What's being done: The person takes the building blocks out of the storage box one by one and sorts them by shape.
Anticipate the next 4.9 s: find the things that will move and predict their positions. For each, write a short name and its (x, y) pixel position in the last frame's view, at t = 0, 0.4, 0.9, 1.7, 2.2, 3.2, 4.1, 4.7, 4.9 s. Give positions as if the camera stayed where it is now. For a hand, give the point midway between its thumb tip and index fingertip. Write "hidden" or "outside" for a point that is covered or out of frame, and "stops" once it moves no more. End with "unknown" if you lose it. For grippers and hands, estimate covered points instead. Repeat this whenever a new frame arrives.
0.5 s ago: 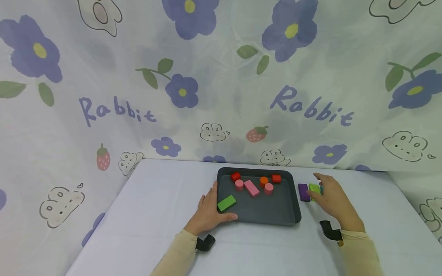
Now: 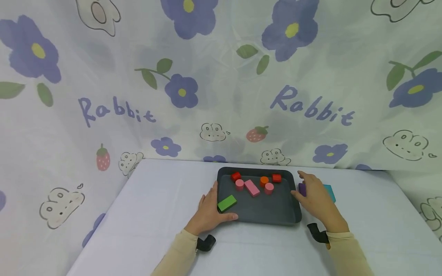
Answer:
pink rectangular block: (251, 188) (251, 188) (251, 188) (250, 187) (251, 191) (250, 192) (252, 195) (266, 195) (271, 194)
right hand: (290, 183) (277, 186) (257, 192) (244, 194) (242, 194) (241, 195) (243, 197) (257, 197) (261, 197)

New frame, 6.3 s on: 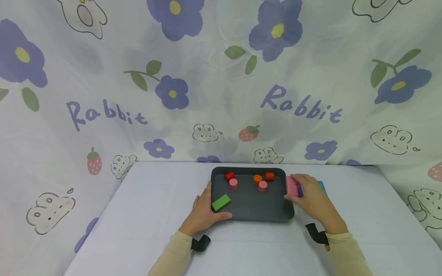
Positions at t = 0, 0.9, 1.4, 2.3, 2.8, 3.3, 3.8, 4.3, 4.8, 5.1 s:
pink rectangular block: (291, 186) (311, 184) (319, 184) (330, 185) (331, 187) stops
right hand: (283, 187) (302, 184) (311, 185) (322, 187) (324, 188) stops

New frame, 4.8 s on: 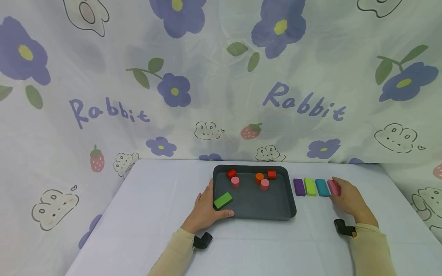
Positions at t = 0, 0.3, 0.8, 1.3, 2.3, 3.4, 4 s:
right hand: (328, 189) (328, 189) (323, 183) (307, 181) (272, 188) (232, 196) (220, 200)

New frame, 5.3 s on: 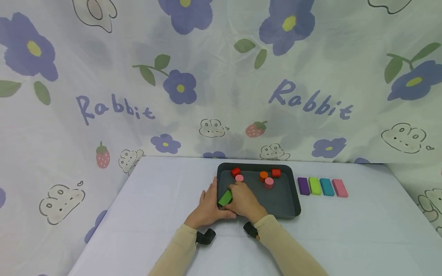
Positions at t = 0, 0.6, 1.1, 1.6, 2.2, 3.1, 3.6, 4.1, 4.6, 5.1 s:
green rectangular block: (226, 198) (228, 197) (236, 194) (243, 192) (255, 191) (268, 190) (280, 190) (291, 190) (302, 188) (315, 187)
right hand: (218, 201) (220, 198) (228, 195) (235, 194) (246, 193) (260, 192) (272, 191) (283, 190) (295, 190) (309, 189)

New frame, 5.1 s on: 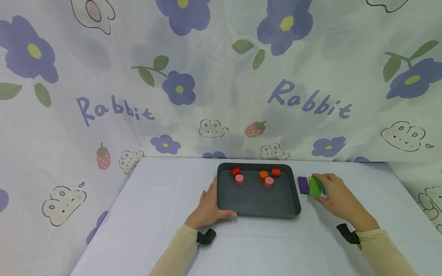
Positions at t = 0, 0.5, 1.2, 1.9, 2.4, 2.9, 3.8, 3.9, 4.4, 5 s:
green rectangular block: (315, 186) (329, 186) (344, 185) (353, 184) stops
right hand: (308, 188) (323, 189) (337, 188) (348, 186) (349, 187) (346, 187) (348, 185) (346, 183) (331, 177) (310, 175)

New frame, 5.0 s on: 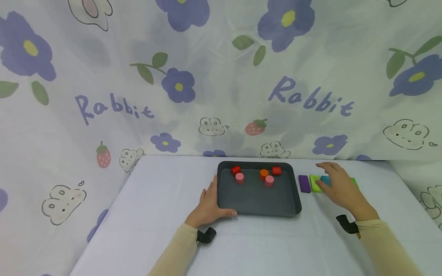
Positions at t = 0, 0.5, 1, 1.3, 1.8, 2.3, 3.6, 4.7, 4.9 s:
pink cylinder block: (269, 181) (269, 181) (269, 181) (269, 181) (269, 181) (270, 180) (271, 181) (280, 185) (285, 186)
right hand: (311, 174) (297, 175) (282, 177) (274, 177) (265, 178) (263, 180) (264, 183) (273, 186) (277, 188)

